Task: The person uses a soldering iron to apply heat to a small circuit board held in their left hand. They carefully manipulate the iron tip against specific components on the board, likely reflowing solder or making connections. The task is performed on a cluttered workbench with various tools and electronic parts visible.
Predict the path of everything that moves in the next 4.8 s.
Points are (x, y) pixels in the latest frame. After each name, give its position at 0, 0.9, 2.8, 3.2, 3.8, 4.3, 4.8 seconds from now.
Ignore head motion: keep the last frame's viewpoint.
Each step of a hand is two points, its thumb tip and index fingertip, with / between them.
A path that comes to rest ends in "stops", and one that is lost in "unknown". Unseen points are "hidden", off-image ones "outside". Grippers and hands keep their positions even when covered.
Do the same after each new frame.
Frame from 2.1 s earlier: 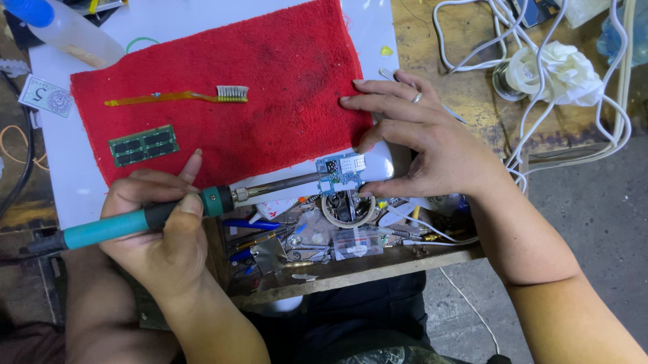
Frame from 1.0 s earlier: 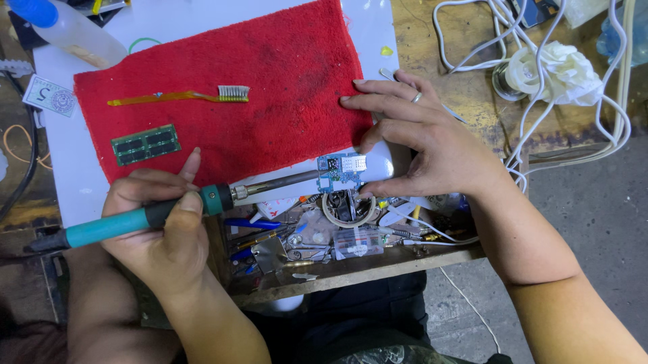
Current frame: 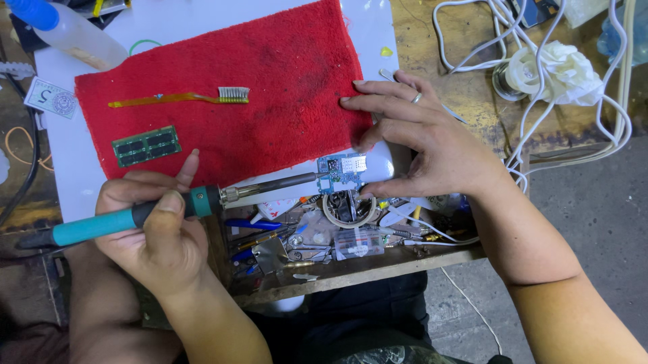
teal-handled soldering iron: (170, 207) (181, 209) (187, 208) stops
left hand: (168, 196)/(160, 197) (183, 195)/(173, 197) (192, 192)/(177, 196) stops

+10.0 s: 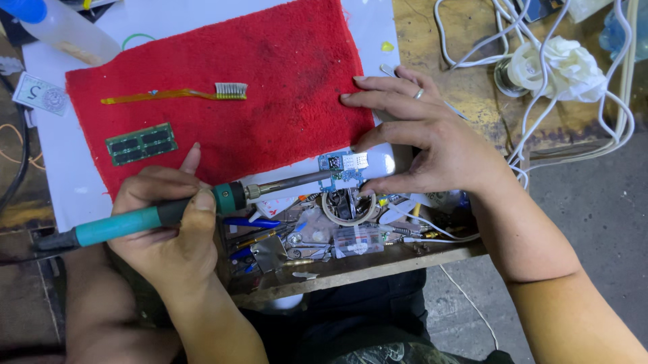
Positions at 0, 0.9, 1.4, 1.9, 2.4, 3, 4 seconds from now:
small yellow flux lump: (387, 47) (402, 53) (391, 102) (357, 154) (349, 160) (341, 166) (340, 166)
left hand: (205, 185)/(183, 190) (178, 198)/(166, 201) (189, 189)/(178, 191) (187, 188)/(174, 192) (193, 188)/(177, 193) (202, 185)/(183, 189) (208, 184)/(186, 185)
right hand: (371, 198)/(364, 156) (413, 66)/(416, 47) (402, 101)/(409, 96) (373, 160)/(362, 146) (362, 177)/(350, 167) (360, 171)/(349, 162) (358, 171)/(349, 163)

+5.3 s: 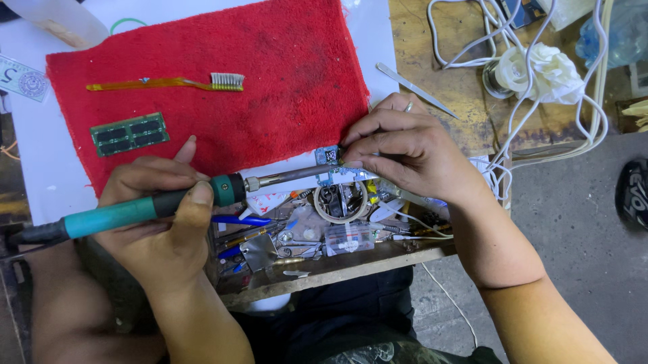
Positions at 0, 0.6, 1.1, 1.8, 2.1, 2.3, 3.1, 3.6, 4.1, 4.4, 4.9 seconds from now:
small yellow flux lump: (340, 162) (344, 149) (394, 88) hidden hidden hidden hidden hidden hidden hidden hidden
right hand: (356, 168)/(349, 160) (363, 152)/(358, 146) (406, 92)/(411, 83) (406, 95)/(417, 81) (368, 186)/(365, 137) (367, 190)/(363, 145) stops

